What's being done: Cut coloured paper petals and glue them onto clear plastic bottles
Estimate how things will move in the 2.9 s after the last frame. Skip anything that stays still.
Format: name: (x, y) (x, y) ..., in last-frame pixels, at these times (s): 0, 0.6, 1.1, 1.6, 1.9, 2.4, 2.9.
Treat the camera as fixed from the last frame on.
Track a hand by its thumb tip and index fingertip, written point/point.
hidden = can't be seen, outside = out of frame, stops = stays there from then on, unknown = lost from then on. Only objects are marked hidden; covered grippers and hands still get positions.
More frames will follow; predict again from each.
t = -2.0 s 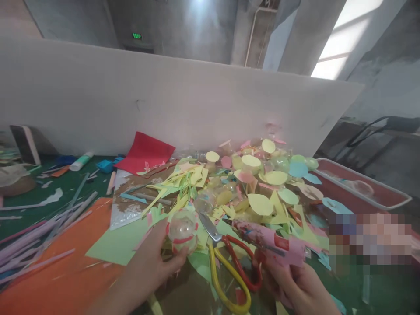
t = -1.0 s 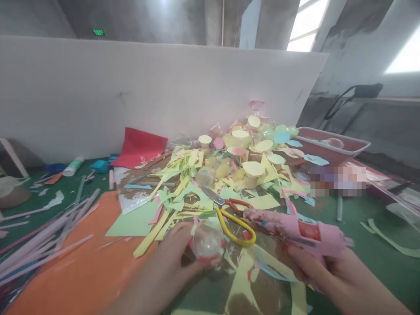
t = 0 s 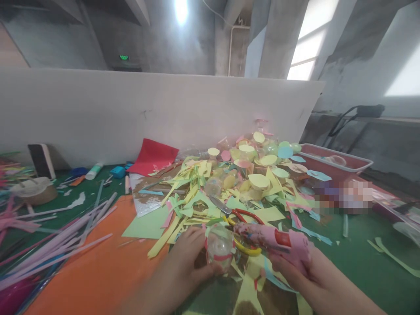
pink hot glue gun: (281, 241) (281, 240) (280, 240) (279, 236) (277, 234) stops
left hand: (223, 266)/(223, 250) (226, 268)/(216, 225) (228, 254)/(224, 235) (224, 254)/(222, 238) stops
right hand: (265, 252)/(251, 237) (266, 251)/(252, 244) (267, 253)/(253, 248) (266, 247)/(265, 254) (262, 247)/(267, 261) (260, 245)/(268, 263) (262, 242)/(265, 261)

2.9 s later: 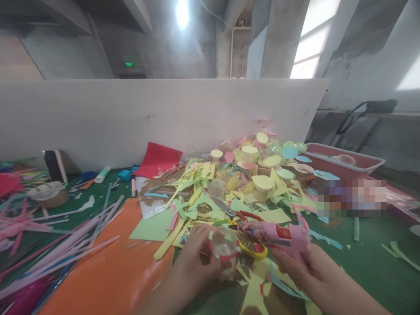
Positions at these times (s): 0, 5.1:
pink hot glue gun: (282, 235) (269, 231)
right hand: (267, 246)/(271, 265) (258, 245)/(275, 265)

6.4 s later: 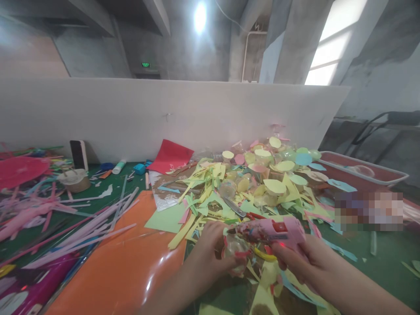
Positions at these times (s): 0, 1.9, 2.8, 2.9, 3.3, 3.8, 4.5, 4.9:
clear plastic bottle with red trim: (238, 248) (237, 246) (234, 243) (234, 244) (234, 244) (233, 241) (220, 234) (218, 232)
pink hot glue gun: (277, 231) (344, 254) (351, 239) stops
left hand: (244, 257)/(240, 239) (242, 254)/(238, 240) (242, 252)/(237, 238) (241, 251)/(237, 238) (240, 253)/(234, 243) (240, 253)/(234, 239) (224, 236)/(221, 219) (221, 235)/(220, 220)
right hand: (268, 246)/(288, 268) (345, 266)/(336, 249) unknown

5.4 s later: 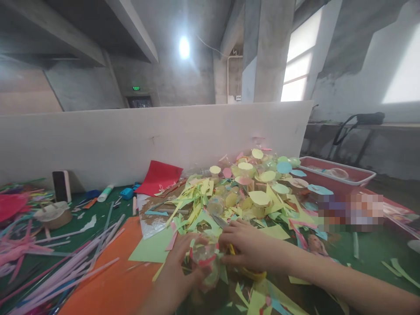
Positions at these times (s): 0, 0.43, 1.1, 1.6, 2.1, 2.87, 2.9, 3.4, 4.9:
clear plastic bottle with red trim: (205, 261) (203, 261) (215, 263) (216, 269) (216, 269) (216, 269) (216, 269) (216, 269) hidden
light green paper piece: (223, 270) (223, 276) (261, 247) (272, 250) (248, 286) (219, 210) (219, 211) (211, 236) (211, 257)
left hand: (211, 259)/(207, 245) (211, 260)/(206, 247) (224, 268)/(218, 254) (201, 292)/(197, 255) unknown
right hand: (222, 267)/(222, 256) (221, 267)/(218, 263) (270, 240)/(260, 242) (276, 244)/(281, 263) (254, 280)/(273, 313) (223, 218)/(220, 210) (224, 216)/(222, 214) (218, 236)/(214, 221) (225, 241)/(241, 257)

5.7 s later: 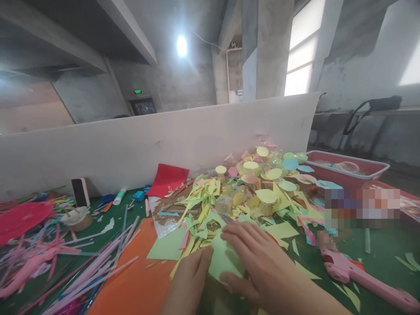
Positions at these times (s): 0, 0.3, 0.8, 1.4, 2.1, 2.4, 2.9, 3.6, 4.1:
clear plastic bottle with red trim: hidden hidden (230, 275) (228, 269) (223, 266) (210, 278) (222, 292) (227, 291) (226, 289)
light green paper piece: (224, 258) (222, 259) (229, 251) (233, 245) (237, 245) (232, 266) (230, 302) (237, 308) (236, 310)
left hand: (216, 244)/(217, 264) (205, 241)/(208, 242) (236, 291)/(233, 260) (238, 275)/(232, 261) (224, 270)/(221, 256) (206, 278)/(200, 257) (225, 287)/(220, 255) (236, 285)/(233, 254) (234, 285)/(232, 255)
right hand: (222, 271)/(224, 242) (226, 308)/(216, 250) (242, 278)/(225, 244) (243, 277)/(228, 238) (241, 276)/(227, 237) (236, 301)/(220, 258) (239, 273)/(256, 294) (255, 263)/(263, 285) (254, 270)/(259, 288)

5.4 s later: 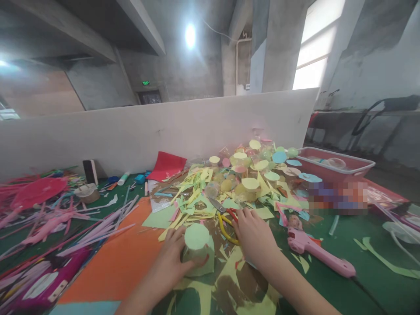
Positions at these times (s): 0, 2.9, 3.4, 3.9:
right hand: (241, 226)/(238, 223) (208, 226)/(219, 233) stops

